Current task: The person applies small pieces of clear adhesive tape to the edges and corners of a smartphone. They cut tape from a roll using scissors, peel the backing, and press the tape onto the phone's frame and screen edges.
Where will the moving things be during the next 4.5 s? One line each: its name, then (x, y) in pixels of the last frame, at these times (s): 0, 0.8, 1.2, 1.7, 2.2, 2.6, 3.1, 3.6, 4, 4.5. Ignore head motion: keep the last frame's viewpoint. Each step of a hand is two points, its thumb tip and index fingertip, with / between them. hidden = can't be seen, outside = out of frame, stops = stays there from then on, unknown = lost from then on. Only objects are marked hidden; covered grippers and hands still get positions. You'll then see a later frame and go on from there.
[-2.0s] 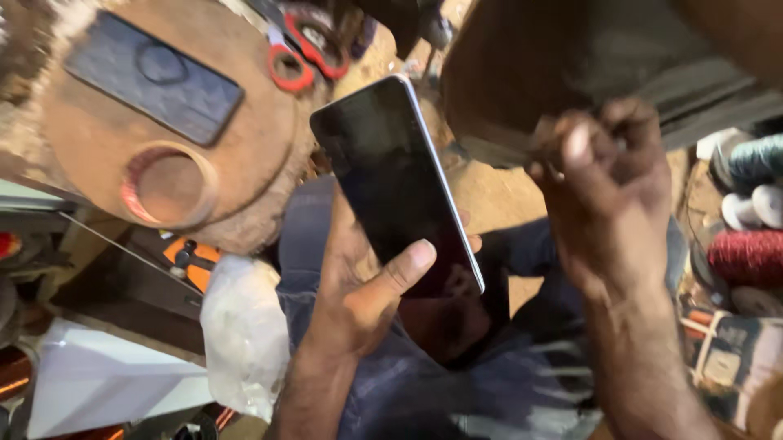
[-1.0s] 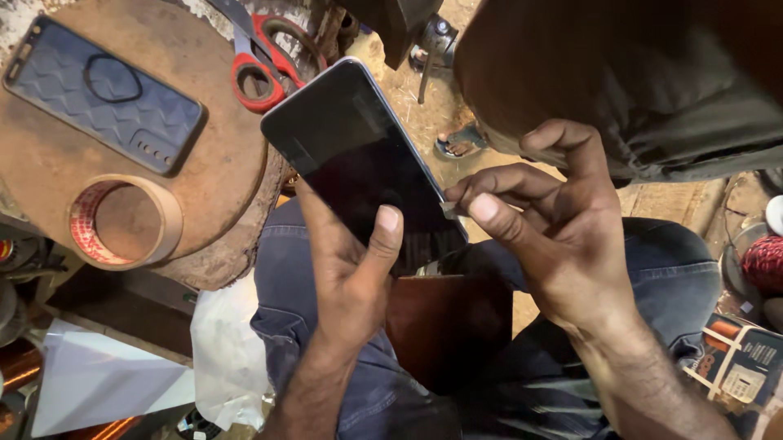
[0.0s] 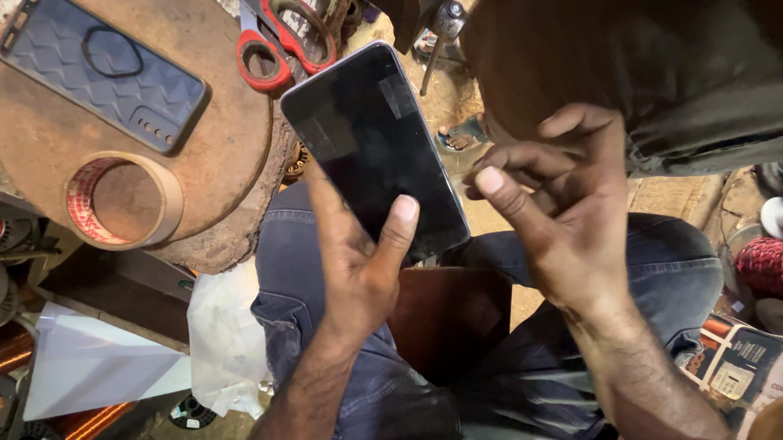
black-screened smartphone: (374, 154) (397, 243) (363, 342) (374, 371) (389, 362) (341, 315) (357, 305) (363, 301) (372, 297) (373, 296)
small piece of clear tape: (471, 181) (512, 178) (461, 205) (485, 280) (453, 312) (430, 336) (423, 334) (434, 337) (441, 334) (448, 342)
left hand: (410, 201)/(337, 129) (434, 256)/(421, 213) (381, 328)/(356, 286) (394, 357)/(368, 320) (429, 366)/(390, 326) (380, 361)/(327, 299) (380, 355)/(337, 288) (417, 368)/(345, 290) (440, 361)/(357, 285) (442, 353)/(364, 284)
right hand: (492, 175)/(552, 131) (535, 199)/(561, 135) (466, 360)/(509, 197) (482, 384)/(506, 232) (468, 350)/(490, 244) (479, 348)/(509, 255) (454, 343)/(485, 265) (461, 335)/(507, 276) (470, 336)/(521, 283) (471, 338)/(527, 292)

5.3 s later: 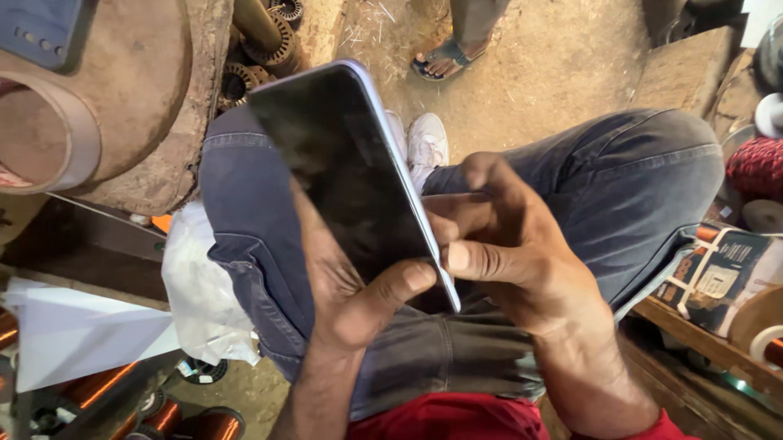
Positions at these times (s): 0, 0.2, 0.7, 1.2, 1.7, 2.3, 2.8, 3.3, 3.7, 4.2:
black-screened smartphone: (355, 186) (355, 187) (359, 173) (373, 158) (365, 133) (362, 127) (347, 130) (343, 129) (360, 136) (332, 69)
small piece of clear tape: (440, 257) hidden hidden hidden (434, 194) (432, 178) (421, 185) (411, 169) (425, 192) (387, 209)
left hand: (429, 264)/(325, 141) (422, 266)/(327, 144) (407, 232)/(314, 175) (403, 209)/(338, 160) (393, 184)/(341, 136) (384, 174)/(336, 131) (371, 170)/(319, 132) (371, 171)/(318, 133) (378, 174)/(333, 136) (332, 124)/(340, 35)
right hand: (460, 252)/(472, 178) (455, 242)/(462, 175) (460, 231)/(468, 208) (436, 226)/(440, 196) (433, 203)/(439, 206) (441, 192)/(438, 189) (466, 158)/(432, 189) (429, 181)/(427, 183) (468, 141)/(439, 189) (535, 60)/(530, 34)

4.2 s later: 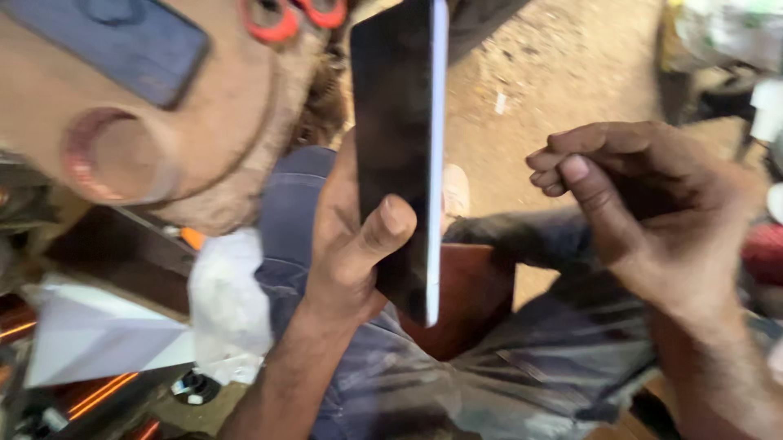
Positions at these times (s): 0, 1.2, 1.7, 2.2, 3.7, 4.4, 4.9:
black-screened smartphone: (400, 159) (370, 107) (435, 153) (438, 163) (480, 197) (531, 144) (549, 143)
left hand: (399, 209)/(407, 128) (411, 150)/(382, 84) (455, 128)/(440, 110) (458, 140)/(439, 119) (479, 158)/(497, 159) (461, 131)/(455, 115) (512, 177)/(488, 143)
right hand: (574, 164)/(571, 143) (496, 180)/(499, 131) (494, 187)/(492, 176) (483, 187)/(486, 184) (517, 182)/(513, 160) (613, 113)/(580, 93) (605, 111)/(594, 111)

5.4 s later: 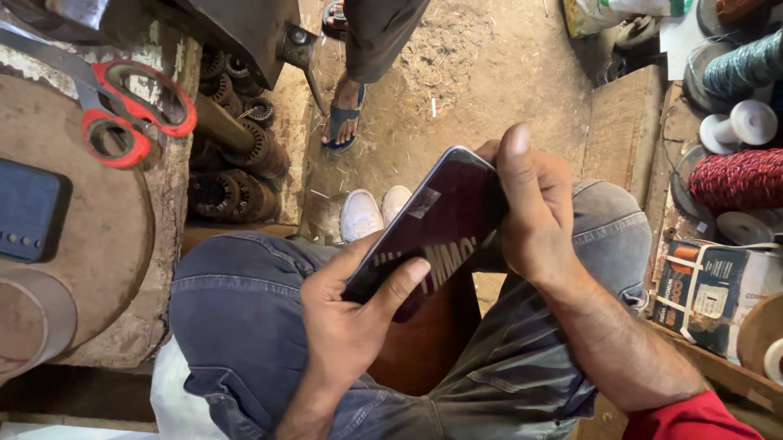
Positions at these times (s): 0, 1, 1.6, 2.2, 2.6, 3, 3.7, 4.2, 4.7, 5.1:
black-screened smartphone: (428, 232) (436, 253) (450, 223) (416, 225) (358, 343) hidden hidden (349, 356) stops
roll of adhesive tape: (21, 324) (21, 324) (21, 324) (21, 324) (21, 324) outside (122, 255) (416, 131) (362, 74) outside
left hand: (419, 267)/(404, 226) (449, 289)/(440, 268) (444, 276)/(421, 248) (359, 304)/(344, 285) outside outside (5, 423)/outside (358, 193)/(367, 148) (341, 122)/(332, 73) (15, 284)/outside
right hand: (513, 139)/(466, 184) (468, 179)/(445, 230) (430, 217)/(430, 196) (419, 175)/(423, 170) (342, 319)/(318, 312) (289, 394)/(275, 375) (335, 346)/(324, 338) (436, 96)/(467, 84) (450, 91)/(449, 76) (309, 193)/(303, 178)

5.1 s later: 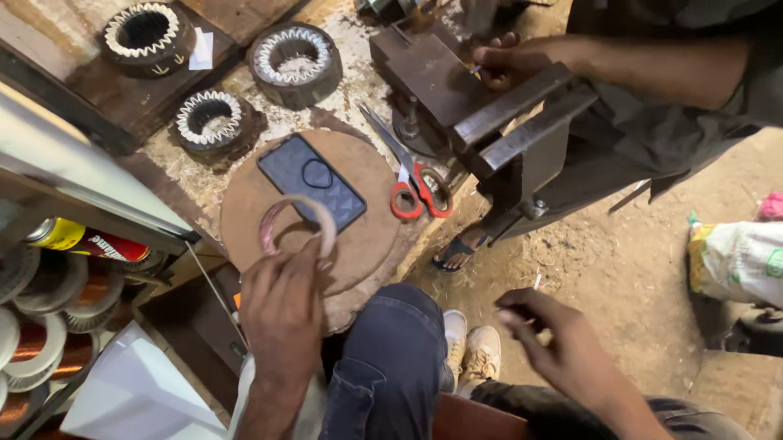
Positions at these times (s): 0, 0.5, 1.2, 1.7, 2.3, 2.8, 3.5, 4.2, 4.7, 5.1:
roll of adhesive tape: (298, 230) (269, 246) (280, 249) (280, 249) (280, 249) (280, 249) (280, 249) (280, 249) (261, 247) (528, 274)
red-handled scissors: (409, 171) (414, 192) (520, 332) (546, 366) (609, 335) (631, 338) (640, 353) (617, 329) (419, 245) (363, 182)
left hand: (324, 268)/(318, 238) (270, 283)/(256, 268) (500, 314)/(505, 256) (571, 298)/(571, 282) (620, 340)/(607, 292) (584, 295)/(581, 282) (534, 270)/(528, 253) (414, 272)/(409, 258) (238, 292)/(230, 273) (455, 360)/(474, 318)
right hand: (505, 315)/(501, 302) (395, 242)/(397, 223) (528, 415)/(536, 336) (592, 422)/(544, 387) (573, 372)/(625, 324) (593, 355)/(680, 342) (578, 366)/(671, 358) (560, 371)/(586, 361) (405, 292)/(416, 272) (422, 261)/(420, 236)

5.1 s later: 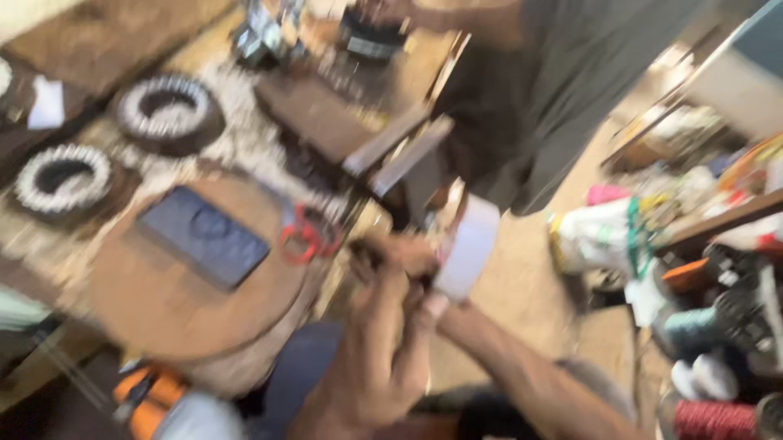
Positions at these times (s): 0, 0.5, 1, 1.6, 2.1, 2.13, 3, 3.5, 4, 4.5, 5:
roll of adhesive tape: (462, 244) (539, 244) (520, 261) (515, 258) (487, 235) (488, 235) (482, 237) (477, 234) (482, 240) (472, 233) (478, 240)
left hand: (439, 296)/(443, 268) (550, 265)/(553, 222) (529, 268)/(536, 221) (532, 270)/(530, 242) (505, 262)/(531, 222) (507, 261)/(533, 222) (525, 255)/(540, 220) (520, 251)/(533, 221) (520, 256)/(532, 222) (507, 257)/(521, 222) (512, 262)/(530, 228)
right hand: (375, 261)/(369, 241) (584, 215)/(589, 207) (550, 225)/(559, 207) (554, 228)/(568, 209) (551, 250)/(583, 215) (551, 249)/(583, 217) (553, 246)/(598, 219) (545, 246)/(611, 211) (540, 247)/(610, 217) (540, 239)/(600, 203) (535, 249)/(597, 217)

